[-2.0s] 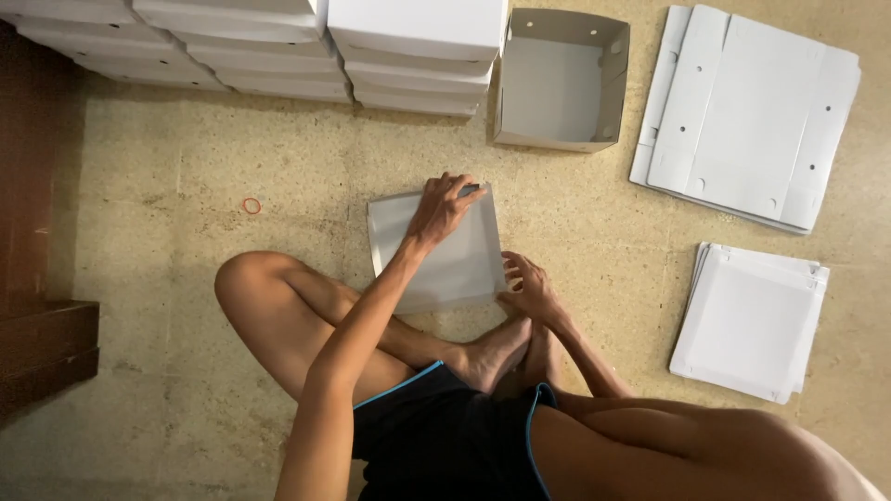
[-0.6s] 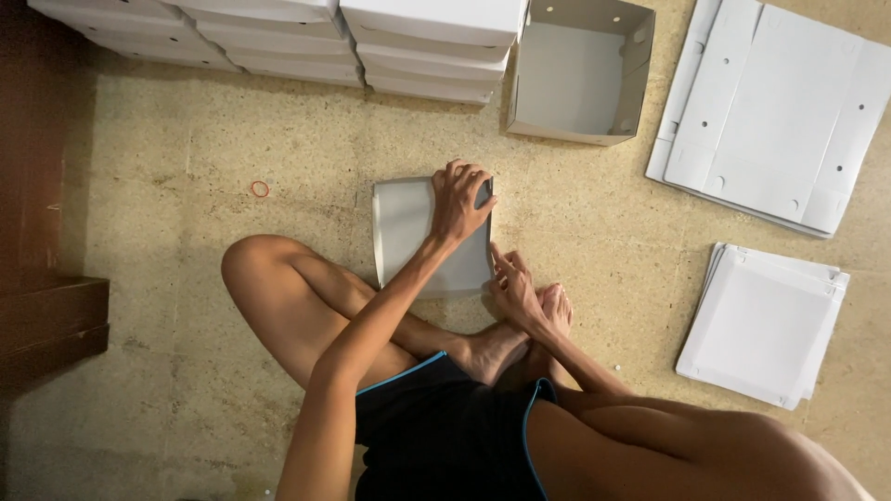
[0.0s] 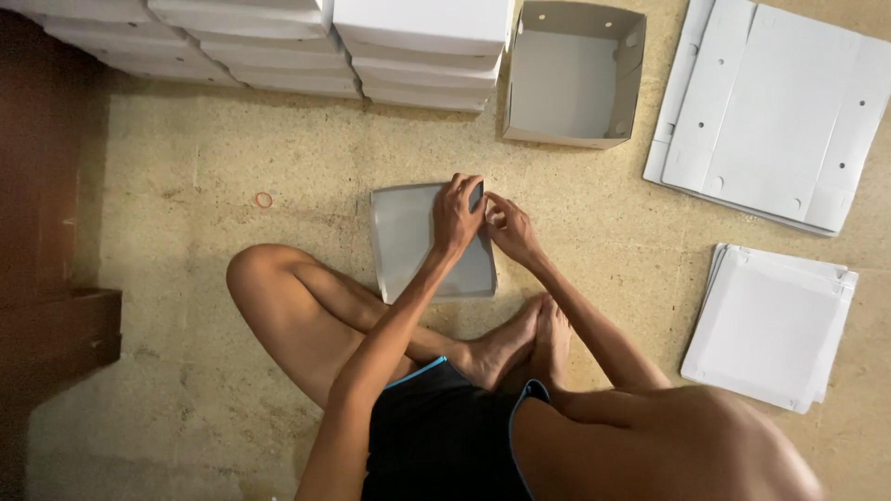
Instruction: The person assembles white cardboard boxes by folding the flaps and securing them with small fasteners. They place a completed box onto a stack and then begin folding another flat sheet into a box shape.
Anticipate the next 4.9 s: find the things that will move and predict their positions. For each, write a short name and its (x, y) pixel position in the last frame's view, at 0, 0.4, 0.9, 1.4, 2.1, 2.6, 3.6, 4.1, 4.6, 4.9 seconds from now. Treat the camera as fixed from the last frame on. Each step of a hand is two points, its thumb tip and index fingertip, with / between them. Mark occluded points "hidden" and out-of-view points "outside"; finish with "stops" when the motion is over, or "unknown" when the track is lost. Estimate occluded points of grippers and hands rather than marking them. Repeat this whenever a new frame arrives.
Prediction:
white cardboard box lid: (429, 241) (430, 241) (433, 244) (431, 241) (429, 242) (427, 242) (421, 224) (411, 218) stops
left hand: (484, 197)/(483, 183) (482, 184)/(483, 177) (476, 192)/(460, 183) (476, 194)/(473, 185) (474, 195)/(476, 188) (473, 196)/(477, 187) (480, 291)/(476, 260) (470, 265)/(468, 257) (470, 272)/(466, 259) (472, 272)/(467, 260)
right hand: (489, 225)/(486, 193) (492, 210)/(486, 187) (481, 194)/(482, 191) (492, 193)/(484, 191) (489, 194)/(481, 194) (481, 197)/(479, 191) (493, 268)/(488, 252) (472, 263)/(482, 242) (474, 259)/(483, 248) (476, 261)/(484, 251)

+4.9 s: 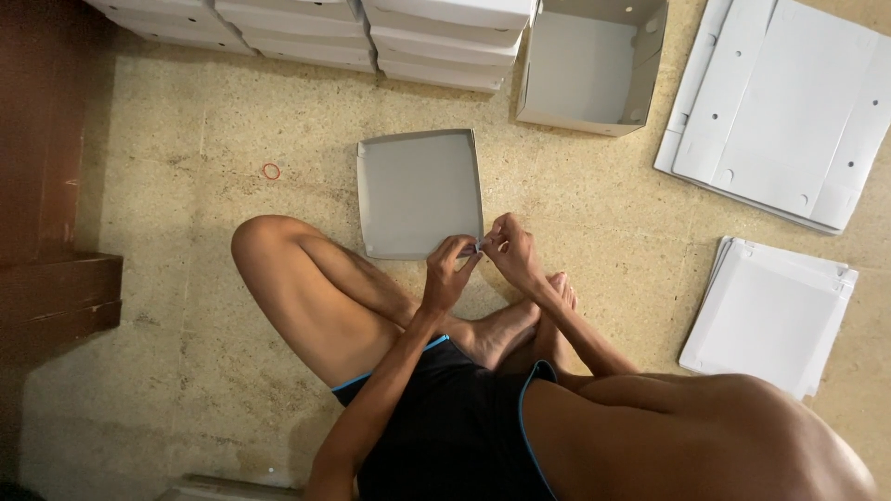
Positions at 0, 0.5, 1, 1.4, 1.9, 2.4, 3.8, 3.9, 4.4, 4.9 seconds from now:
white cardboard box lid: (420, 195) (421, 196) (421, 201) (417, 202) (421, 205) (607, 240) (701, 252) (700, 251) (616, 162) (590, 140)
left hand: (482, 254)/(478, 241) (482, 256)/(476, 242) (491, 257)/(482, 243) (483, 259)/(478, 248) (476, 263)/(473, 256) (516, 268)/(508, 254) (645, 272)/(646, 260) (622, 300)/(628, 266) (595, 262)/(589, 235) (630, 251)/(623, 241)
right hand: (486, 244)/(494, 234) (484, 246)/(492, 238) (489, 250)/(484, 242) (479, 251)/(477, 240) (480, 249)/(481, 241) (596, 235)/(631, 160) (767, 271)/(733, 239) (772, 260)/(737, 238) (744, 216)/(688, 222) (644, 241)/(634, 234)

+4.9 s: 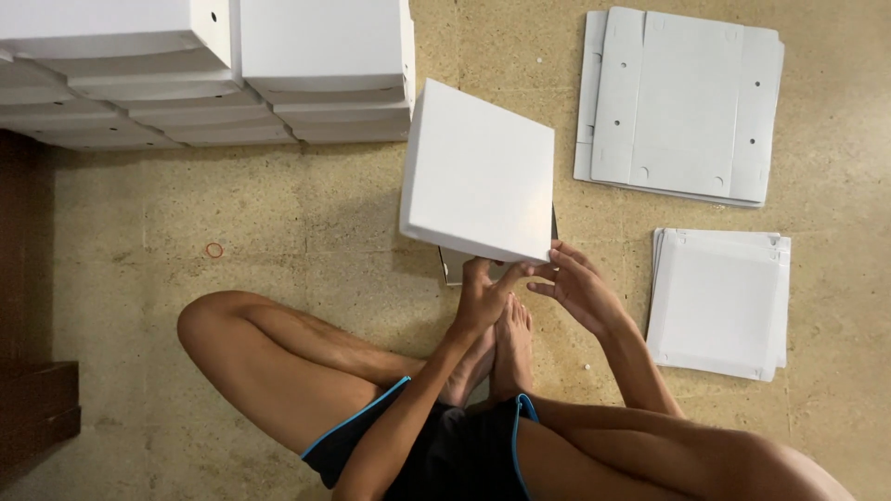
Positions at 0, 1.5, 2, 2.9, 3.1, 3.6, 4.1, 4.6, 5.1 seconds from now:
white cardboard box lid: (479, 173) (493, 210) (505, 211) (510, 211) (509, 209) (505, 211) (507, 213) (498, 220) (491, 214)
deep cardboard box base: (466, 264) (466, 264) (506, 272) (516, 273) (515, 270) (506, 238) (500, 245) (499, 250) (478, 270)
left hand: (535, 267)/(528, 258) (456, 262)/(442, 256) (459, 265)/(444, 258) (465, 268)/(448, 259) (462, 269)/(446, 260) (468, 282)/(442, 236) (464, 226)/(437, 190) (450, 178)/(445, 160) (436, 213)/(416, 209)
right hand: (554, 253)/(544, 249) (561, 253)/(562, 249) (564, 255)/(565, 252) (561, 255)/(560, 249) (563, 252)/(564, 241) (565, 237)/(564, 226) (522, 238)/(559, 205) (527, 233)/(548, 190) (503, 237)/(537, 225)

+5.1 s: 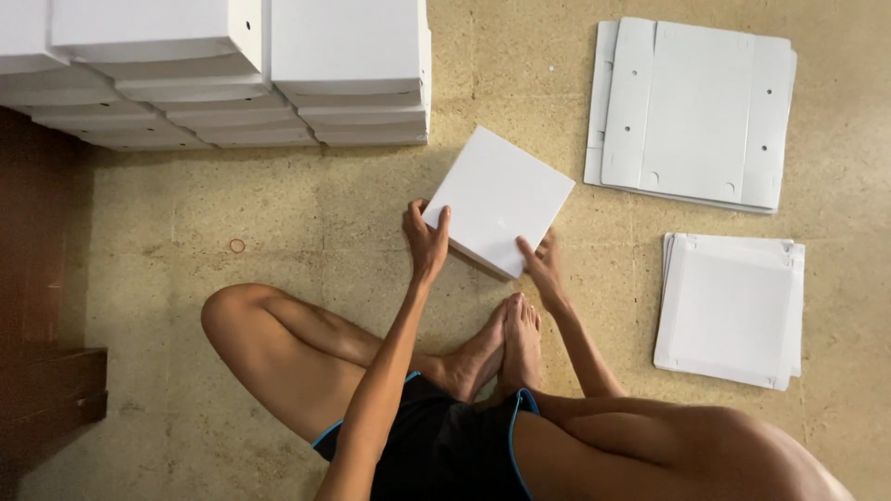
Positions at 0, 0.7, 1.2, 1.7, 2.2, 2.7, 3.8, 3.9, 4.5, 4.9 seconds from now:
white cardboard box lid: (498, 200) (511, 197) (528, 20) outside outside outside outside stops
deep cardboard box base: (484, 250) (506, 243) (435, 174) (345, 84) (329, 78) (325, 73) (316, 63) stops
left hand: (447, 209)/(428, 205) (453, 216)/(442, 205) (396, 170)/(383, 134) (289, 109)/(207, 62) (283, 74)/(228, 9) (265, 58)/(233, 10) (522, 161)/(505, 103) (540, 163)/(528, 104) (632, 202)/(642, 130) (582, 117)/(582, 49)
right hand: (512, 233)/(545, 224) (545, 216)/(564, 202) (604, 38)/(590, 64) outside outside outside (667, 156)/(666, 140) (678, 160)/(678, 144) (699, 154)/(773, 135) (709, 190)/(773, 173)

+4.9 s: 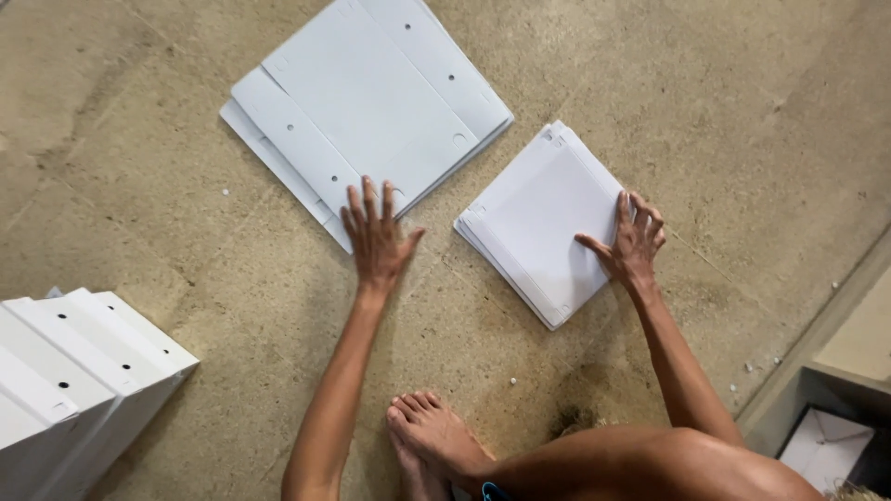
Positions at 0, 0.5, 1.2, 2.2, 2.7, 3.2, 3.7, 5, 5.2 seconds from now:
flat cardboard box sheet with holes: (370, 114) (501, 166) (556, 141) (411, 406) (411, 379) (395, 361) (371, 371) (389, 385) (393, 393)
left hand: (428, 229)/(391, 181) (481, 270)/(477, 230) (516, 153)/(531, 160) (258, 358)/(213, 334) outside/(356, 462) (395, 499)/(368, 451) (385, 490)/(382, 479) (502, 457)/(504, 433) (512, 468)/(500, 424)
right hand: (576, 235)/(623, 193) (734, 365)/(825, 345) (598, 343)/(603, 330) (510, 340)/(525, 325) (497, 360)/(493, 352) (492, 351)/(503, 307) (476, 334)/(482, 302) (461, 368)/(487, 317) (475, 359)/(479, 319)

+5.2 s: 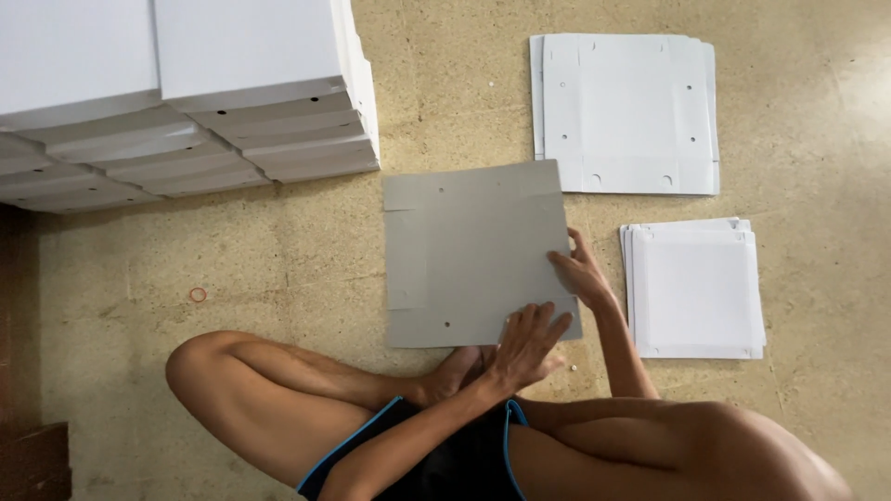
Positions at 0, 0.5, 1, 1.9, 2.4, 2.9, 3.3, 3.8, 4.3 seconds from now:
flat cardboard box sheet with holes: (479, 256) (464, 253) (450, 244) (443, 238) (442, 235) stops
left hand: (571, 347)/(575, 306) (538, 325)/(560, 294) (518, 264)/(517, 246) (444, 342)/(454, 306) (442, 319)/(437, 308) (414, 329)/(426, 304) (393, 326)/(419, 305) (384, 322)/(402, 306) (396, 325)/(378, 295)
right hand: (549, 258)/(559, 228) (548, 270)/(549, 243) (536, 248)/(536, 217) (525, 313)/(497, 276) (515, 290)/(502, 287) (521, 302)/(503, 283) (532, 286)/(513, 282) (539, 287)/(525, 273) (547, 281)/(526, 273)

